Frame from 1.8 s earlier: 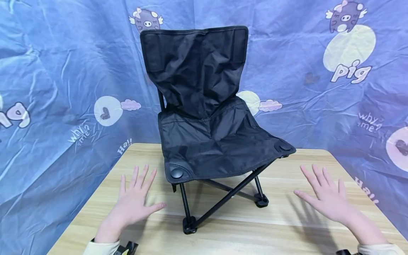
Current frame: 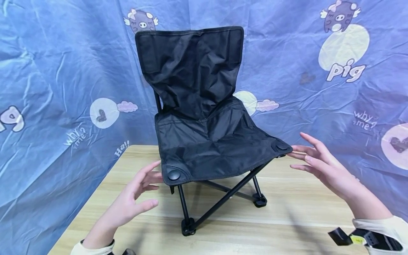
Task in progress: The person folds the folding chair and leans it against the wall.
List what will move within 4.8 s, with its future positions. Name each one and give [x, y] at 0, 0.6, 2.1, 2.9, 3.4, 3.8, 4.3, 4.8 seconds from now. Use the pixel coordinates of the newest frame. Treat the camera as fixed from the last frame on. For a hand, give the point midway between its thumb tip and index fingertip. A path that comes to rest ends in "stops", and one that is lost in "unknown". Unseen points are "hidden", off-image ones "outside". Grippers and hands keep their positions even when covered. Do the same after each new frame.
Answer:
left hand: [161, 182] [164, 177] [170, 178] [172, 173] [174, 169] [176, 166] [178, 162] [178, 160]
right hand: [310, 145] [295, 147] [293, 148] [293, 146] [294, 143] [294, 142] [294, 140] unknown

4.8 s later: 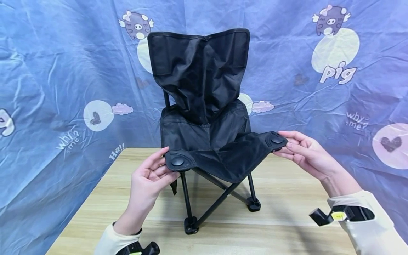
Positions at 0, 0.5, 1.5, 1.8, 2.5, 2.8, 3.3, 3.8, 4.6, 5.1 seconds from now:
black folding chair: [210, 128] [212, 127] [215, 126] [216, 125] [218, 124] [219, 122] [221, 122] [224, 122] [226, 121] [229, 121]
left hand: [175, 162] [178, 158] [185, 151] [187, 149] [193, 145] [195, 143] [198, 140] [202, 138] [208, 134] [212, 132]

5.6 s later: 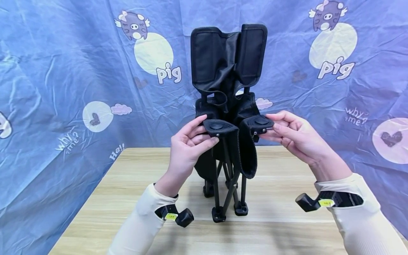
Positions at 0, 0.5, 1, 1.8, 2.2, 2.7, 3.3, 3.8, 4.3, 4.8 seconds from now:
left hand: [214, 129] [218, 128] [220, 126] [223, 126] [223, 126] [217, 128] [213, 135] [209, 146] [211, 161] [215, 190]
right hand: [276, 122] [276, 121] [274, 121] [271, 121] [271, 121] [274, 125] [279, 135] [275, 146] [274, 155] [272, 163]

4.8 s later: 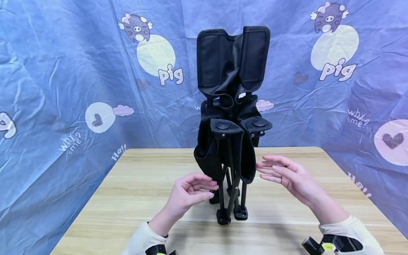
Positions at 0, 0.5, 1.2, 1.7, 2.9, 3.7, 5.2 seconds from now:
left hand: [217, 190] [211, 200] [214, 212] [220, 217] [227, 218] [226, 216] [224, 205]
right hand: [274, 164] [269, 176] [260, 196] [255, 205] [248, 215] [248, 214] [246, 204]

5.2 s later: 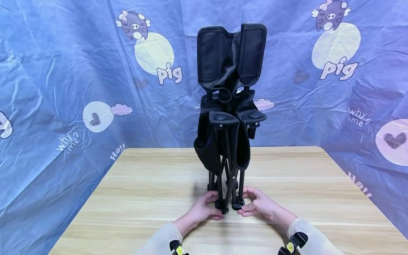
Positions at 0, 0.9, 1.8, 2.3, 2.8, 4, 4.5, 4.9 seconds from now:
black folding chair: [229, 113] [227, 110] [225, 107] [225, 105] [224, 104] [224, 100] stops
left hand: [224, 206] [223, 198] [223, 192] [223, 188] [223, 184] [221, 177] [221, 173] [220, 171]
right hand: [245, 204] [243, 197] [242, 189] [242, 186] [242, 182] [240, 175] [239, 172] [239, 170]

